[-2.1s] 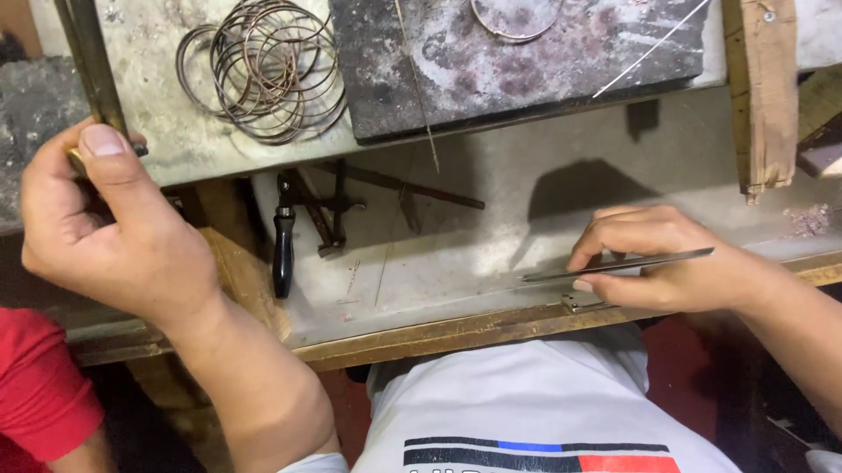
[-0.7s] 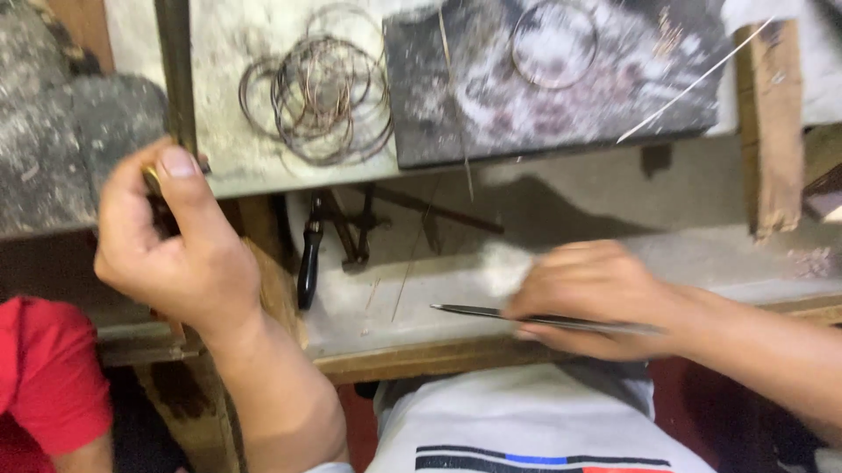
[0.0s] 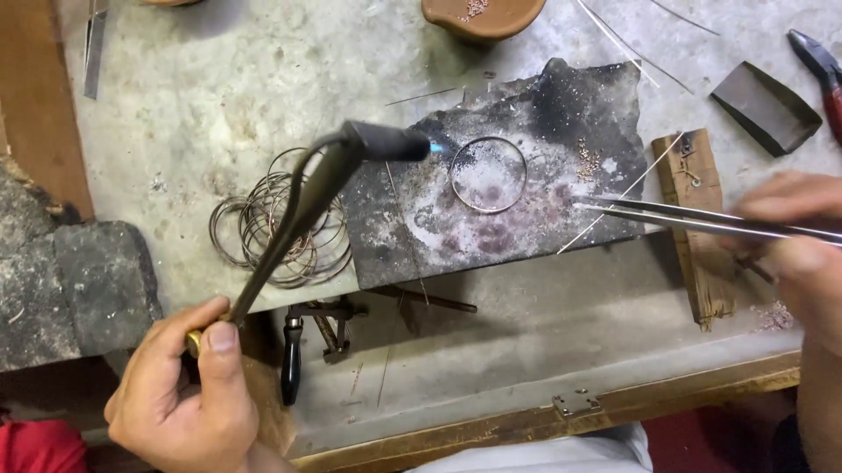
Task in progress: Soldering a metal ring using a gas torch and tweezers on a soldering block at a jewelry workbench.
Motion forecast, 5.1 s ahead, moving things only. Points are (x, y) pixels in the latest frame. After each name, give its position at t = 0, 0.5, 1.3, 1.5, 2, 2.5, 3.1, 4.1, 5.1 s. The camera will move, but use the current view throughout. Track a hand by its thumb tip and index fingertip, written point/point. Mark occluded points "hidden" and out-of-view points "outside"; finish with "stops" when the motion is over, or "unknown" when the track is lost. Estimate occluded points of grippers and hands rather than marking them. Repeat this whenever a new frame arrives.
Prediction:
brass gas torch: (300, 221) (330, 250) (338, 259) (340, 261) (351, 259) (349, 260) (370, 264) (372, 266) (387, 272)
steel tweezers: (717, 221) (724, 282) (701, 260) (703, 267) (641, 302) (647, 297) (640, 268) (637, 260) (633, 261)
silver solder wire: (621, 196) (621, 196) (621, 196) (628, 197) (560, 221) (566, 224) (624, 177) (620, 175) (621, 167)
left hand: (218, 319)/(220, 303) (232, 320)/(230, 306) (231, 327)/(225, 309) (230, 325)/(226, 309) (240, 319)/(232, 303) (236, 324)/(229, 303) (254, 317)/(247, 300) (253, 312)/(248, 295) (266, 313)/(262, 296)
right hand: (786, 248)/(752, 210) (741, 292)/(740, 264) (717, 265)/(717, 244) (731, 277)/(727, 257) (628, 303)/(636, 288) (642, 298)/(644, 286) (633, 268)/(661, 262) (631, 262)/(658, 258) (622, 257)/(647, 256)

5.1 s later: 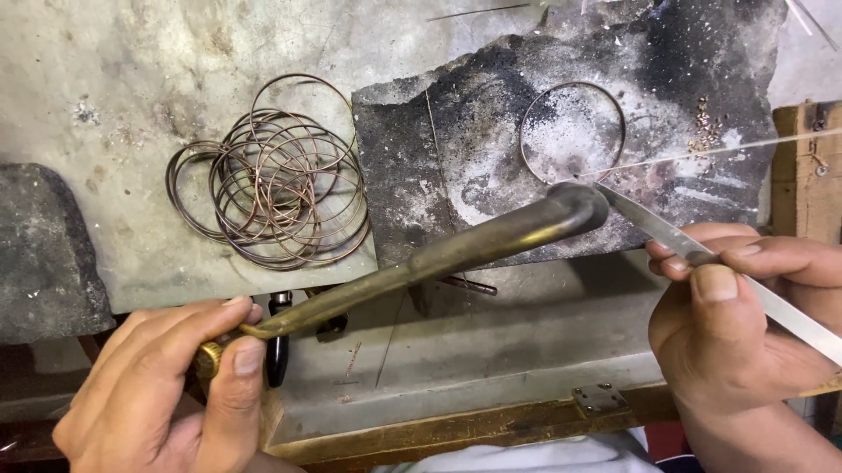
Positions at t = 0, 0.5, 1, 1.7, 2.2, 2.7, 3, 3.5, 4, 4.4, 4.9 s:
brass gas torch: (413, 269) (393, 255) (402, 263) (404, 258) (405, 257) (354, 234) (315, 210) (314, 207) (316, 208) (332, 211) (387, 256)
steel tweezers: (730, 275) (727, 273) (725, 271) (728, 271) (728, 272) (778, 298) (798, 297) (782, 283) (779, 271) (777, 267) (734, 276)
silver solder wire: (730, 148) (725, 155) (724, 143) (726, 156) (727, 151) (721, 186) stops
left hand: (248, 326)/(241, 299) (230, 322)/(226, 298) (234, 328)/(228, 301) (240, 326)/(234, 299) (243, 327)/(235, 298) (198, 334)/(193, 298) (179, 335)/(173, 299) (185, 331)/(177, 298) (186, 332)/(181, 295) (194, 328)/(186, 295) (232, 336)/(224, 308)
right hand: (719, 268)/(748, 269) (717, 266)/(746, 264) (713, 265)/(741, 263) (716, 268)/(746, 266) (720, 266)/(746, 263) (829, 319)/(794, 295) (745, 276)/(794, 251) (746, 253)/(784, 251) (746, 244)/(777, 240) (751, 245)/(779, 240) (709, 272)/(736, 260)

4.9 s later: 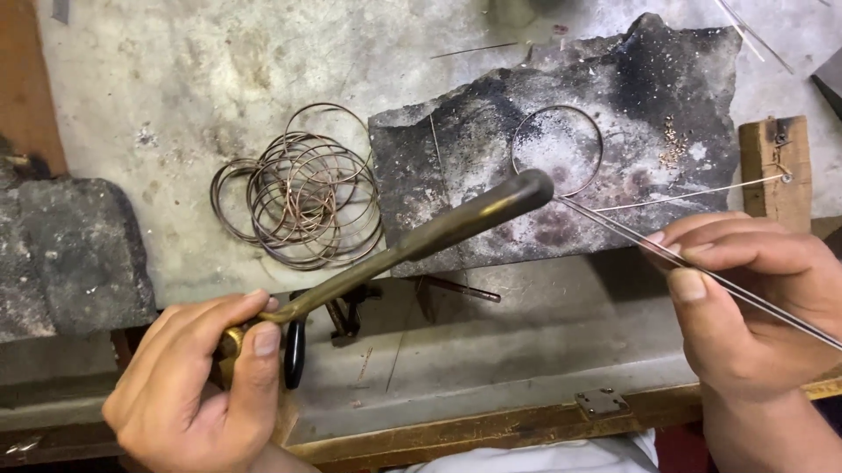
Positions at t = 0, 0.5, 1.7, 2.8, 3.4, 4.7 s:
brass gas torch: (395, 255) (385, 228) (391, 246) (376, 246) (386, 251) (385, 255)
steel tweezers: (704, 272) (724, 279) (717, 269) (717, 269) (725, 275) (728, 279)
left hand: (264, 318)/(257, 297) (263, 319)/(258, 300) (273, 336)/(271, 309) (254, 332)/(251, 309) (266, 333)/(261, 310) (259, 341)/(251, 316)
right hand: (682, 269)/(705, 258) (668, 252)/(682, 246) (667, 244)/(672, 237) (667, 246)/(678, 240) stops

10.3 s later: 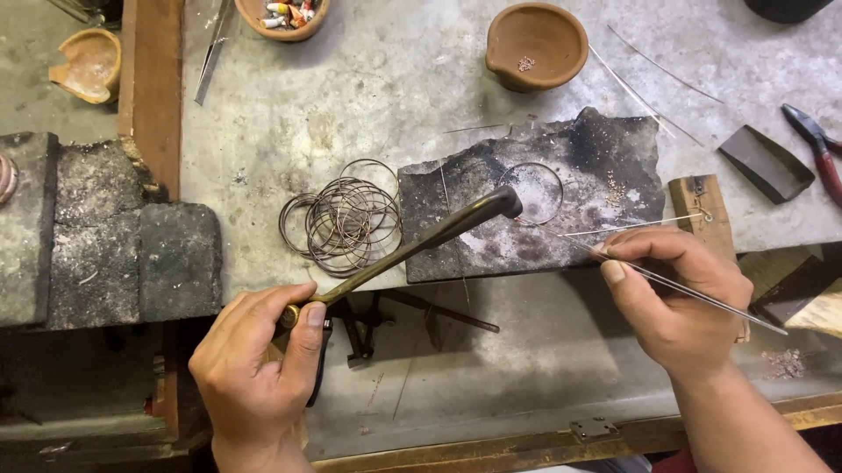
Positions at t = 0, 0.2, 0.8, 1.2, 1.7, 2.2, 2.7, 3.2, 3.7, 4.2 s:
brass gas torch: (405, 251) (401, 255) (388, 245) (387, 245) (376, 231) (373, 229) (395, 239) (384, 231) (371, 221) (370, 222)
steel tweezers: (668, 282) (678, 288) (675, 284) (674, 285) (677, 284) (660, 271) (675, 248) (699, 217) (696, 210) (707, 211)
left hand: (313, 303)/(307, 291) (312, 303)/(306, 291) (302, 298)/(299, 286) (300, 299)/(296, 285) (288, 297)/(287, 288) (284, 298)/(284, 286) (311, 299)/(308, 287) (293, 300)/(294, 288) (289, 297)/(288, 282) (287, 295)/(289, 281)
right hand: (608, 259)/(615, 254) (606, 259)/(613, 252) (609, 261)/(615, 250) (610, 260)/(615, 251) (617, 258)/(622, 249) (619, 254)/(627, 243) (620, 226)/(629, 212) (623, 194)/(633, 192) (625, 187)/(621, 192) (635, 201)/(638, 191)

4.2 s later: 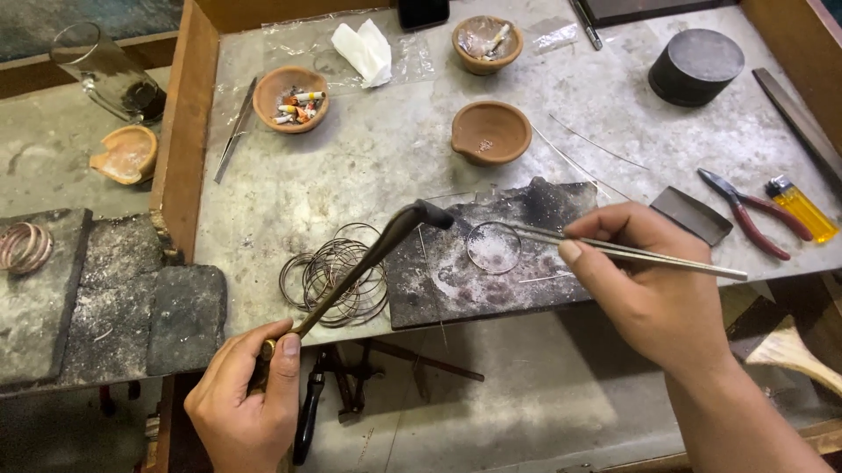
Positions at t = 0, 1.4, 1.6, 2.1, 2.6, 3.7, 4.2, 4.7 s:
brass gas torch: (358, 271) (362, 269) (363, 268) (349, 260) (347, 259) (346, 255) stops
steel tweezers: (622, 250) (617, 224) (617, 222) (590, 325) (649, 330) (694, 278) (723, 163) (717, 157)
thin metal ring: (493, 247) (493, 247) (493, 246) (492, 263) (489, 267) (530, 252) (607, 144) (608, 143)
right hand: (568, 245)/(571, 237) (572, 228)/(573, 224) (569, 224)/(571, 223) (549, 300)/(557, 300) (586, 320)/(582, 304) (674, 272)/(665, 263) (686, 148)/(696, 151) (689, 147)/(695, 148)

